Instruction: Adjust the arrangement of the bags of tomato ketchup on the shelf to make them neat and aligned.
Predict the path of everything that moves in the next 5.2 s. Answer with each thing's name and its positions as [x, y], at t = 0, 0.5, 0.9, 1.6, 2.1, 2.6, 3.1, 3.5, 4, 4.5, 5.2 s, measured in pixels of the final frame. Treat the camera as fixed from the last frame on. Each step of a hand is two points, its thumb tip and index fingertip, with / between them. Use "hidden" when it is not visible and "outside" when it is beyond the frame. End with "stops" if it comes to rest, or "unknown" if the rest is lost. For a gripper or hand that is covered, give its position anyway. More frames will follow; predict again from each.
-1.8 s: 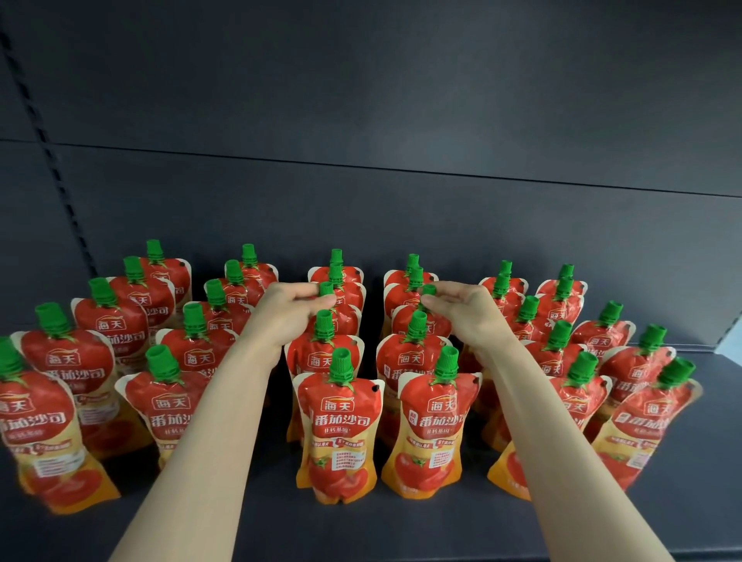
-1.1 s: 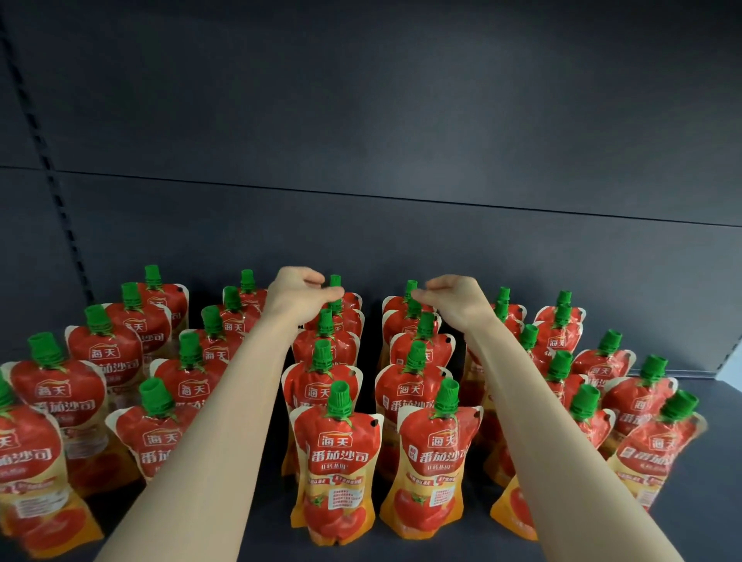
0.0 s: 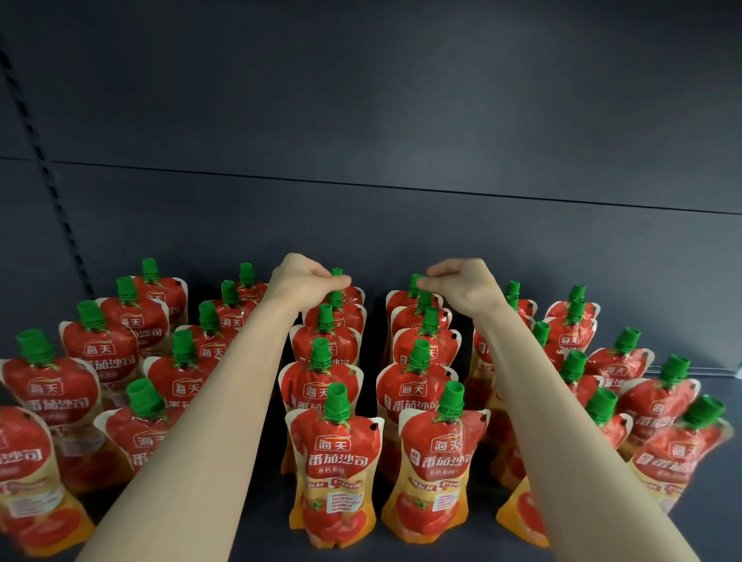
red ketchup pouch with green cap: [315, 389] [315, 389] [315, 389] [315, 389] [315, 389] [314, 392] [315, 389] [315, 388] [315, 391] [298, 396] [298, 396]
red ketchup pouch with green cap: [410, 390] [410, 390] [410, 390] [410, 390] [410, 390] [410, 390] [426, 385] stops
left hand: [350, 275]/[334, 273] [350, 275]/[342, 270] [350, 277]/[346, 273] [339, 254]/[331, 255] [332, 303]/[327, 294] [334, 338]/[338, 329] [327, 340]/[336, 327] [321, 338]/[329, 321] [325, 339]/[332, 324] [319, 333]/[317, 312] [340, 449]/[306, 409]
right hand: [418, 277]/[426, 270] [409, 283]/[411, 276] [412, 280]/[412, 272] [419, 258]/[422, 253] [437, 305]/[430, 304] [421, 331]/[416, 325] [438, 340]/[429, 332] [443, 338]/[426, 341] [441, 337]/[424, 345] [457, 334]/[448, 319] [439, 432]/[459, 403]

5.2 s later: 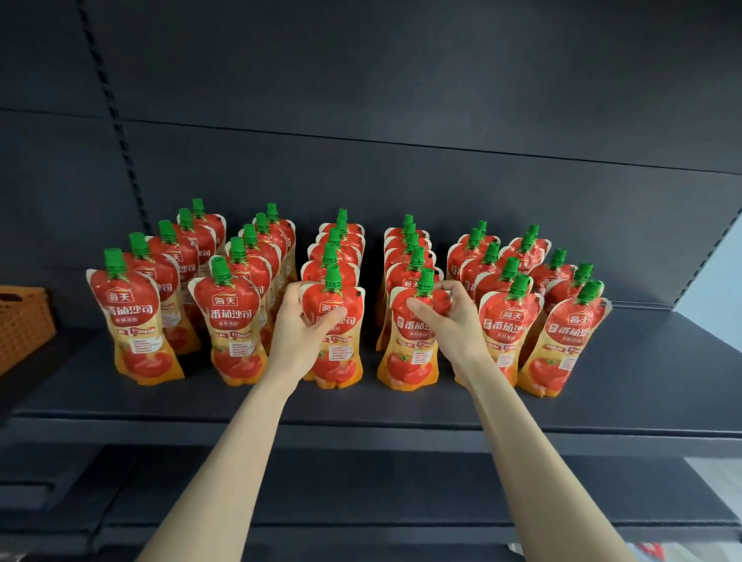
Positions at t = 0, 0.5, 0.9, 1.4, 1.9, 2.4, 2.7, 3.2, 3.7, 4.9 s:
red ketchup pouch with green cap: [333, 330] [327, 329] [330, 329] [333, 327] [329, 326] [329, 327] [330, 327] [328, 327] [323, 311] [323, 311]
left hand: [346, 306]/[323, 283] [346, 333]/[321, 301] [348, 344]/[328, 313] [349, 343]/[330, 313] [346, 341]/[326, 309] [346, 342]/[325, 314] [345, 343]/[326, 318] [342, 343]/[321, 319] [354, 385]/[340, 352] [518, 206]/[504, 199]
right hand: [410, 297]/[426, 284] [397, 322]/[427, 300] [394, 330]/[420, 303] [394, 330]/[419, 303] [394, 328]/[419, 304] [394, 329]/[418, 307] [393, 329]/[419, 310] [393, 333]/[423, 313] [456, 371]/[465, 351] [562, 220]/[557, 215]

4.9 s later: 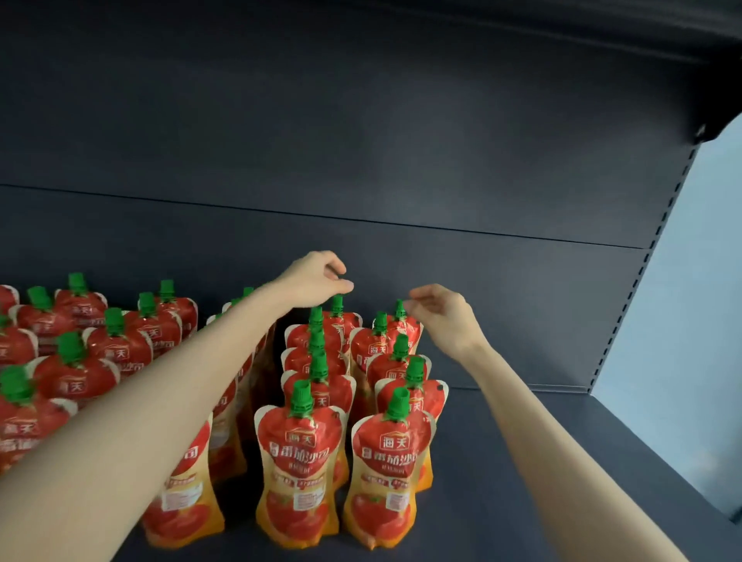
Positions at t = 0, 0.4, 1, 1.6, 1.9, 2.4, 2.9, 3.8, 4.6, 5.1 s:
red ketchup pouch with green cap: [313, 337] [313, 337] [313, 337] [313, 337] [313, 337] [322, 339] [345, 346] [343, 347] [349, 343] [349, 343]
red ketchup pouch with green cap: [340, 324] [340, 326] [350, 325] [349, 325] [355, 321] stops
red ketchup pouch with green cap: [372, 345] [372, 345] [372, 345] [372, 345] [372, 345] [380, 343] [419, 347] [421, 348] [415, 345] [415, 345]
red ketchup pouch with green cap: [402, 329] [402, 331] [425, 337] [419, 337] [413, 324] stops
left hand: [355, 284]/[347, 274] [352, 301]/[343, 303] [358, 305]/[356, 312] [356, 307]/[354, 313] [356, 284]/[347, 284] [336, 326]/[335, 328] [359, 323]/[350, 325] [357, 324]/[349, 327] [357, 295]/[355, 296] [329, 338]/[326, 330]
right hand: [406, 302]/[408, 293] [392, 306]/[396, 301] [424, 309]/[421, 308] [417, 309]/[416, 306] [418, 286]/[423, 274] [379, 321]/[374, 321] [414, 320]/[408, 322] [417, 320]/[412, 322] [423, 311]/[420, 304] [400, 345]/[394, 341]

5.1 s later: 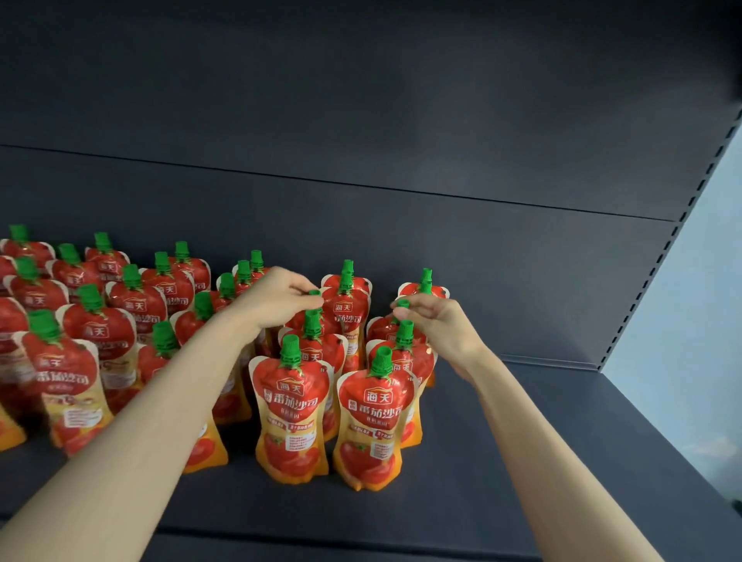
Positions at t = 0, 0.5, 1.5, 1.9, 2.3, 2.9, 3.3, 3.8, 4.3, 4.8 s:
red ketchup pouch with green cap: [291, 411] [291, 411] [291, 411] [291, 411] [291, 411] [291, 411] [315, 414] stops
red ketchup pouch with green cap: [313, 323] [338, 324] stops
red ketchup pouch with green cap: [373, 419] [373, 419] [373, 419] [373, 419] [373, 419] [373, 419] [406, 423] [423, 430] stops
red ketchup pouch with green cap: [405, 359] [405, 359] [405, 359] [409, 361] [418, 367] [413, 361] stops
red ketchup pouch with green cap: [392, 329] [424, 336] [407, 332] stops
left hand: [326, 299]/[325, 292] [349, 301]/[346, 289] [328, 298]/[330, 291] [327, 331]/[333, 317] [337, 334]/[341, 319] [304, 333]/[305, 331] [333, 364]/[332, 350] [331, 374]/[333, 351] [331, 376]/[332, 353] [333, 304]/[330, 286]
right hand: [394, 309]/[389, 304] [420, 309]/[412, 304] [420, 308]/[420, 299] [409, 332]/[399, 325] [423, 330]/[413, 319] [386, 358]/[397, 335] [407, 382]/[405, 358] [426, 381]/[420, 364] [425, 384]/[423, 367] [433, 313]/[431, 302]

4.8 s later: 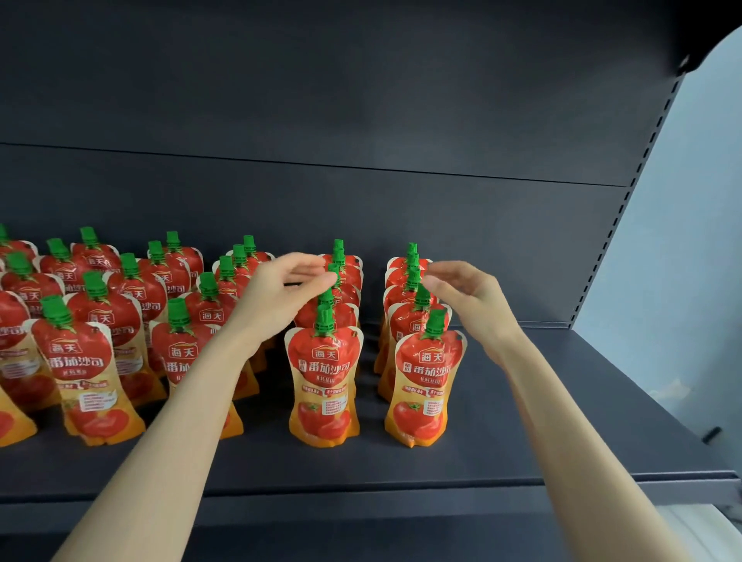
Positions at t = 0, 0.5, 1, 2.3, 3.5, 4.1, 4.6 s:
left hand: [335, 272]/[330, 257] [347, 294]/[351, 291] [340, 259]/[341, 258] [339, 268]/[342, 259] [350, 257]/[349, 253] [353, 253]/[348, 251] [347, 247]/[341, 240]
right hand: [427, 274]/[423, 265] [423, 291]/[415, 287] [432, 259]/[427, 255] [416, 278]/[410, 269] [405, 261]/[403, 256] [405, 254]/[406, 249] [407, 246]/[407, 244]

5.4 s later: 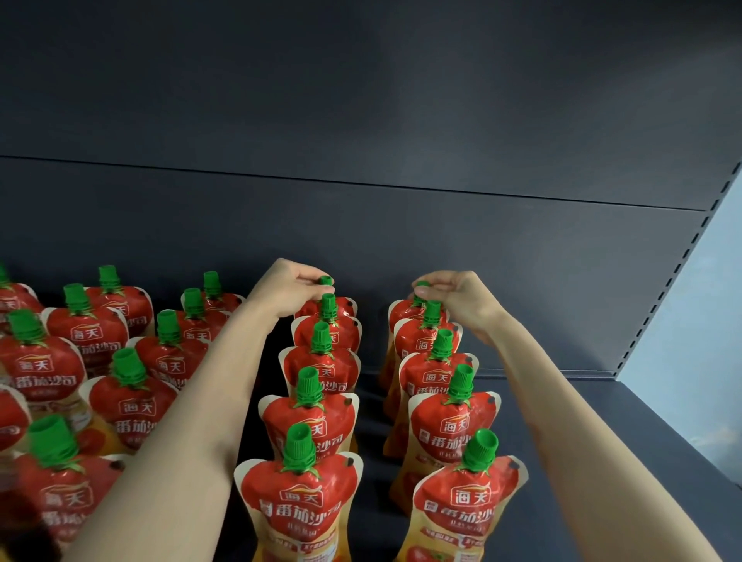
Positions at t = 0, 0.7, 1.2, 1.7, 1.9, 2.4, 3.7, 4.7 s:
red ketchup pouch with green cap: [308, 421] [308, 421] [308, 421] [308, 421] [308, 421] [308, 421] [298, 413] [288, 442]
red ketchup pouch with green cap: [451, 421] [451, 421] [451, 421] [451, 421] [451, 421] [451, 421] [431, 429] [434, 439]
red ketchup pouch with green cap: [435, 373] [435, 373] [435, 373] [433, 369] [430, 368] [422, 372] [415, 377] [415, 377]
left hand: [333, 288]/[333, 278] [340, 307]/[343, 296] [336, 303]/[335, 289] [340, 341]/[345, 320] [329, 334]/[336, 315] [326, 333]/[333, 313] [307, 372]/[321, 353] [285, 371]/[301, 333]
right hand: [417, 287]/[411, 286] [422, 313]/[415, 308] [422, 308]/[415, 301] [439, 338]/[428, 332] [435, 339]/[425, 333] [425, 340]/[414, 334] [442, 379]/[428, 366] [486, 374]/[462, 359]

